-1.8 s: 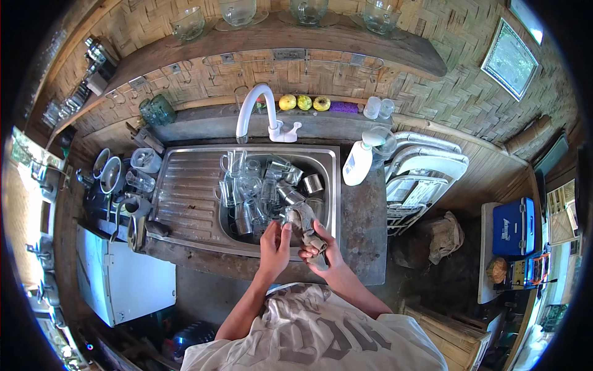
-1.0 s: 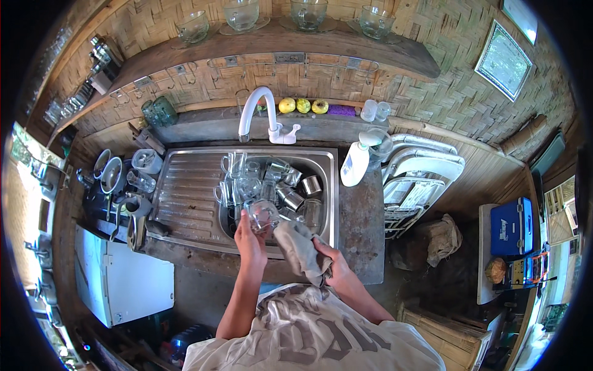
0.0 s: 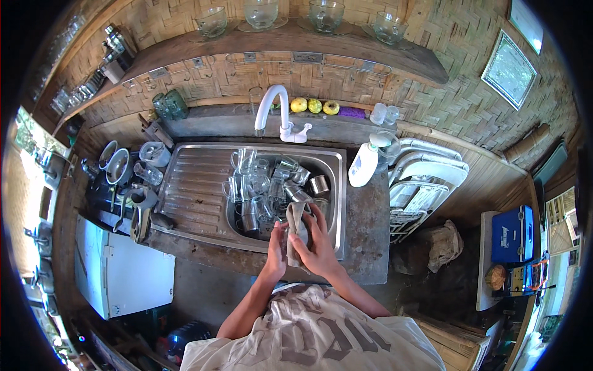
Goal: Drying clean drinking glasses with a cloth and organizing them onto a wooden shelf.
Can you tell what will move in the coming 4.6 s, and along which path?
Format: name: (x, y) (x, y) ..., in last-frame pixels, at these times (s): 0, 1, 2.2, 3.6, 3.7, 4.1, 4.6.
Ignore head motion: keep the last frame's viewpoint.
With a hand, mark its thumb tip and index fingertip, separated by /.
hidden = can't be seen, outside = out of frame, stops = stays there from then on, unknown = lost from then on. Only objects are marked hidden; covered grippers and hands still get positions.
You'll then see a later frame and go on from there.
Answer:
grey drying cloth: (296, 227) (292, 232) (296, 217) (308, 226) (313, 228) (310, 210) (308, 218)
small clear glass cup: (287, 236) (284, 232) (281, 221) (294, 217) stops
left hand: (275, 223)/(296, 223) (266, 221)/(291, 217) (285, 222)/(273, 201) (280, 224)/(277, 207) (277, 220)/(280, 202) (285, 210)/(286, 215) (280, 214)/(286, 226)
right hand: (293, 237)/(304, 213) (291, 234)/(291, 223) (300, 215)/(292, 206) (318, 202)/(303, 201) (320, 202)/(302, 201) (318, 208)/(311, 200) (325, 207)/(309, 201)

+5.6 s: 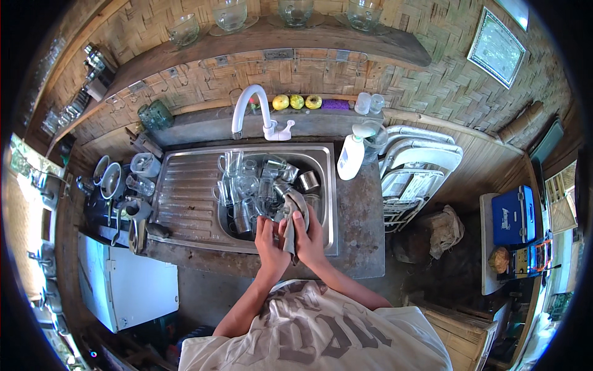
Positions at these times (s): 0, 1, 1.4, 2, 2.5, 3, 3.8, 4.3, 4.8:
grey drying cloth: (294, 215) (299, 227) (289, 224) (281, 227) (275, 226) (295, 236) (287, 231) (312, 226) (291, 223)
small clear glass cup: (282, 225) (277, 220) (269, 225) (285, 236) (264, 222) (278, 228) (280, 235) (283, 232) (287, 230)
left hand: (284, 223)/(276, 230) (260, 218)/(263, 227) (266, 220)/(271, 222) (299, 246)/(292, 250) (249, 208)/(262, 222) (285, 235)/(282, 236) (268, 211)/(278, 220) (267, 213)/(275, 217) (270, 211)/(275, 226)
right hand: (298, 214)/(294, 206) (294, 220)/(293, 214) (288, 232)/(290, 209) (282, 214)/(272, 221) (273, 230)/(270, 206) (272, 208)/(266, 215) (284, 236)/(289, 219) (339, 201)/(318, 208) (300, 207)/(284, 209)

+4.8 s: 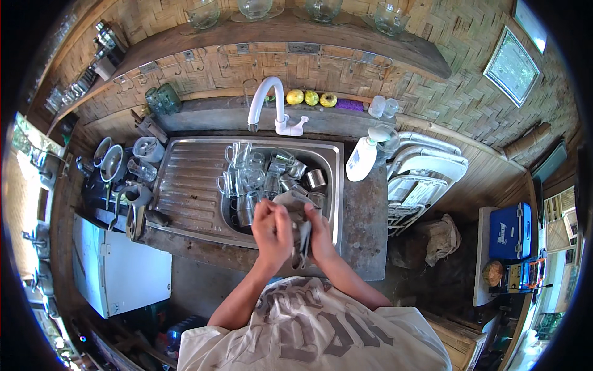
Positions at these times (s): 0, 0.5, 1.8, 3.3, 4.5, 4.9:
grey drying cloth: (298, 221) (311, 243) (323, 215) (352, 234) hidden hidden
small clear glass cup: (295, 227) (306, 231) (287, 226) (312, 234) (156, 282) (120, 276)
left hand: (279, 207)/(282, 223) (282, 211)/(289, 225) (285, 232)/(284, 205) (308, 228)/(310, 221) (157, 285)/(156, 276) (119, 281)/(119, 273)
right hand: (309, 205)/(291, 205) (314, 206)/(299, 212) (324, 219)/(324, 198) (342, 243)/(365, 224) (159, 293)/(150, 269) (124, 287)/(117, 264)

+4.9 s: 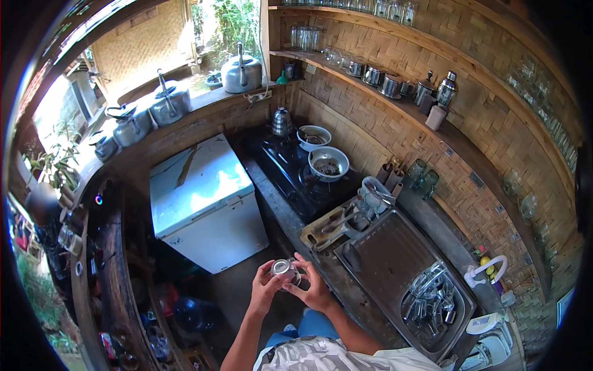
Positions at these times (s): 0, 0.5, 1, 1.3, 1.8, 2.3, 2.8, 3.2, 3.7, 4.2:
small clear glass cup: (284, 272) (286, 174) (305, 108) (309, 67) (323, 59) (328, 58) stops
left hand: (280, 275)/(275, 262) (288, 180)/(287, 169) (300, 108)/(308, 105) (307, 73)/(308, 64) (322, 64)/(322, 56) (323, 63)/(323, 60) (328, 60)/(323, 54) (330, 63)/(324, 53) (331, 63)/(324, 55) (334, 65)/(324, 56)
right hand: (285, 287)/(296, 261) (281, 185)/(298, 166) (304, 117)/(313, 104) (309, 78)/(312, 69) (321, 65)/(323, 58) (322, 68)/(329, 58) (323, 61)/(326, 54) (344, 68)/(350, 58) (345, 68)/(353, 61) (334, 62)/(342, 56)

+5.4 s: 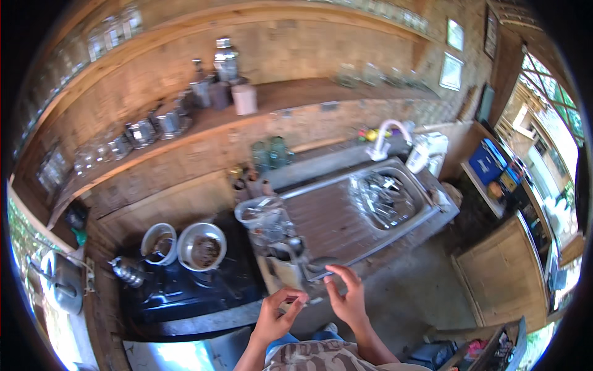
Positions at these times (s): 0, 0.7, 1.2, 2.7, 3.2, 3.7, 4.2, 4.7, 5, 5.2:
grey drying cloth: (439, 198) (439, 198) (439, 198) (439, 198) (440, 196) (429, 193) (422, 198) (407, 216) (399, 216) (413, 217)
small clear glass cup: hidden hidden hidden (386, 200) (405, 204) (413, 203) (405, 204) (400, 208) (396, 208) (399, 202)
left hand: (302, 300)/(304, 297) (382, 273)/(380, 275) (378, 218)/(374, 218) (381, 207)/(373, 207) (406, 201)/(400, 203) (410, 198)/(407, 202) (400, 200)/(401, 200) (397, 204)/(399, 208) (403, 203)/(397, 205) (406, 199)/(397, 196)
right hand: (326, 280)/(328, 269) (388, 300)/(389, 293) (394, 219)/(393, 214) (389, 201)/(388, 192) (428, 198)/(428, 188) (433, 191)/(430, 191) (426, 191)/(419, 188) (411, 223)/(405, 204) (407, 225)/(400, 212) (411, 211)/(402, 209)

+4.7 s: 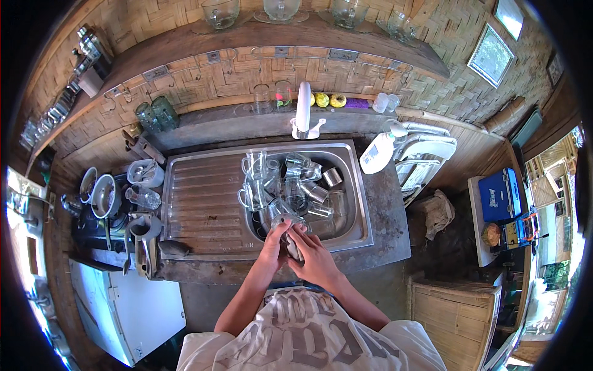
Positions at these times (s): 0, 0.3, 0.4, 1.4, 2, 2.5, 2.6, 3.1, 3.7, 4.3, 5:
grey drying cloth: (293, 245) (291, 236) (299, 251) (294, 243) (285, 233) (304, 239) (301, 240) (293, 243) (285, 227) (295, 239) (302, 237)
small clear glass cup: (288, 228) (284, 225) (280, 222) (276, 215) (278, 214) (281, 209) (282, 211) (270, 216) (268, 218) (268, 212) (255, 209)
left hand: (284, 221)/(296, 225) (290, 226)/(292, 220) (284, 226)/(288, 210) (281, 217)/(283, 202) (273, 210)/(279, 198) (288, 216)/(281, 193) (281, 216)/(279, 194) (277, 217)/(273, 199) (256, 203)/(266, 203) (276, 212)/(270, 196) (245, 202)/(257, 196)
right hand: (292, 257)/(292, 228) (293, 254)/(292, 231) (293, 244)/(287, 233) (293, 230)/(283, 229) (285, 242)/(278, 220) (313, 217)/(294, 215) (295, 225)/(289, 219) (281, 237)/(277, 225) (292, 241)/(274, 223) (296, 223)/(279, 224) (324, 226)/(298, 208)

